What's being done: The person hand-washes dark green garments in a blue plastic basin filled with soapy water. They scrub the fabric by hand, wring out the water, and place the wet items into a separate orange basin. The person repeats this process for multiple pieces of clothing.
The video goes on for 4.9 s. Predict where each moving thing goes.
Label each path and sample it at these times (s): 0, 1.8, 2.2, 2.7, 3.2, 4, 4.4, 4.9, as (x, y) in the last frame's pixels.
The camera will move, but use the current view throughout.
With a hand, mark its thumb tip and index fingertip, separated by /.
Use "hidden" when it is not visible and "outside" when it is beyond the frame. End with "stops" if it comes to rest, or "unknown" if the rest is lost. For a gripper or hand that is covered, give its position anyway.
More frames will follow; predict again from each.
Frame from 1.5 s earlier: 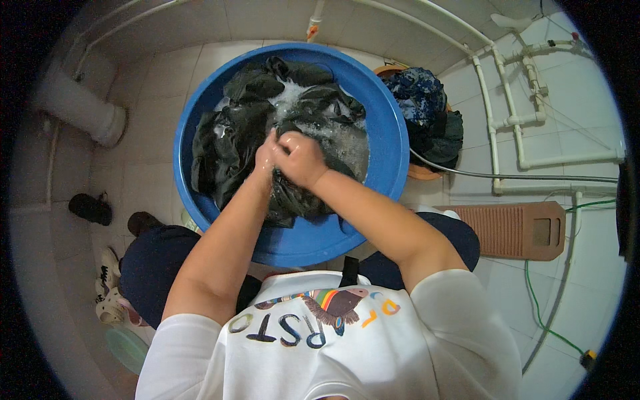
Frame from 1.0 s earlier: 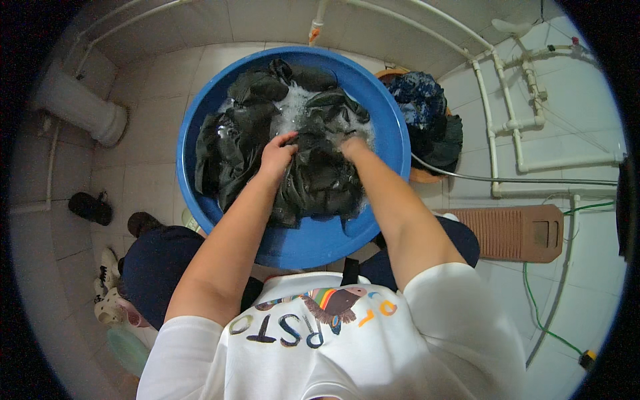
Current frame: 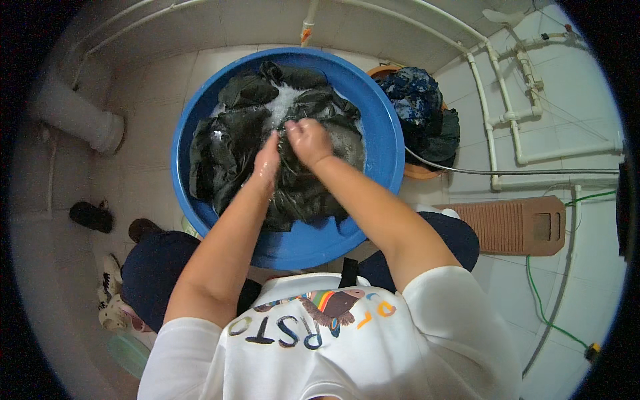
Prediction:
dark green garment: (278, 138) (272, 139) (275, 138) (277, 138) (277, 138) (273, 140) (274, 145) (284, 150)
left hand: (279, 127)/(284, 135) (280, 139)/(284, 135) (269, 135)/(283, 134) (281, 126)/(284, 132) (282, 135)/(283, 134) (272, 128)/(285, 134) (222, 124)/(216, 118) (212, 152)/(198, 129)
right hand: (289, 126)/(298, 137) (322, 125)/(328, 126) (263, 168)/(273, 163) (296, 130)/(303, 134) (313, 128)/(320, 127) (279, 134)/(290, 137) (324, 142)/(335, 120) (347, 110)/(339, 110)

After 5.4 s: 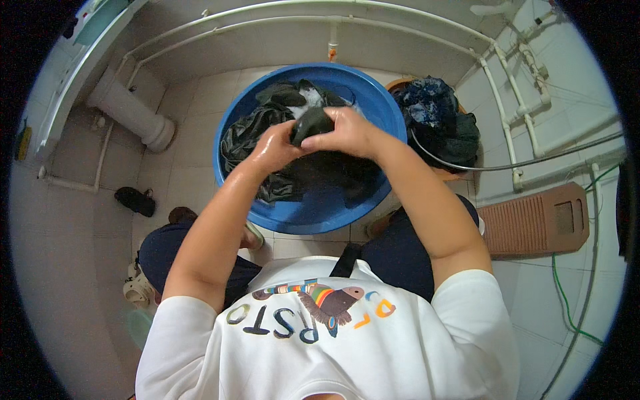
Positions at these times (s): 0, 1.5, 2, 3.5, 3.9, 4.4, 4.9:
dark green garment: (305, 155) (299, 143) (302, 142) (295, 126) (332, 121) (318, 125) (323, 135)
left hand: (315, 151)/(307, 125) (280, 131)/(262, 121) (279, 165)/(274, 141) (245, 101)/(256, 98) (286, 148)/(280, 130) (267, 119)/(272, 123) (298, 133)/(292, 130)
right hand: (313, 144)/(312, 128) (321, 128)/(321, 113) (355, 133)/(363, 124) (338, 127)/(338, 119) (403, 76)/(400, 72) (375, 103)/(372, 84) (346, 175)/(356, 169)

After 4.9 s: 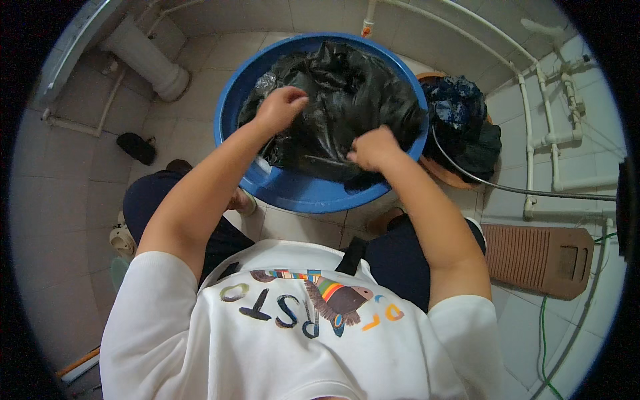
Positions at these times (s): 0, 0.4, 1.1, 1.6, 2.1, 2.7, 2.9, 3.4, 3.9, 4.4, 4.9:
dark green garment: (335, 110) (333, 112) (327, 115) (327, 120) (325, 122) (330, 122) (327, 125) (328, 122) (316, 127) (317, 128) (307, 129)
left hand: (308, 103)/(303, 98) (292, 118)/(283, 111) (334, 188)/(327, 179) (310, 129)/(287, 110) (266, 97)/(270, 82) (283, 150)/(299, 143) (298, 170)/(310, 159) (308, 161)/(302, 148) (289, 141)/(284, 139) (254, 86)/(255, 91) (262, 80)/(269, 77)
right hand: (352, 156)/(364, 153) (348, 141)/(355, 141) (365, 131)/(366, 105) (363, 160)/(364, 158) (356, 141)/(367, 125) (355, 128)/(373, 133) (357, 128)/(376, 135) (361, 126)/(380, 135) (352, 102)/(359, 106) (376, 113)/(392, 110) (302, 88)/(296, 84)

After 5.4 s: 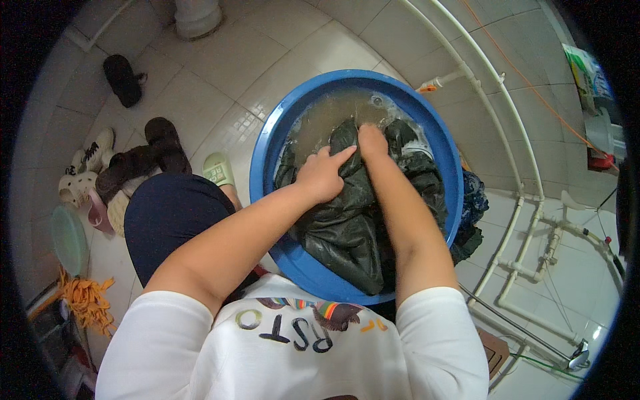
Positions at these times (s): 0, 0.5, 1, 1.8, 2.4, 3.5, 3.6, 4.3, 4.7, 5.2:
dark green garment: (358, 200) (361, 197) (362, 205) (363, 204) (367, 206) (379, 204) (381, 204) (378, 209) (369, 203) (373, 203)
left hand: (337, 177)/(345, 142) (340, 138)/(310, 124) (321, 120)/(332, 135) (332, 124)/(339, 131) (326, 121)/(327, 135) (344, 123)/(338, 129) (337, 120)/(332, 127) (347, 128)/(345, 138) (344, 128)/(331, 115) (335, 115)/(330, 110)
right hand: (356, 134)/(365, 131) (353, 141)/(357, 129) (320, 149)/(325, 132) (317, 165)/(328, 158) (343, 118)/(350, 124) (345, 128)/(334, 141) (338, 131)/(328, 145) (356, 137)/(343, 142) (364, 111)/(363, 120) (335, 122)/(340, 121)

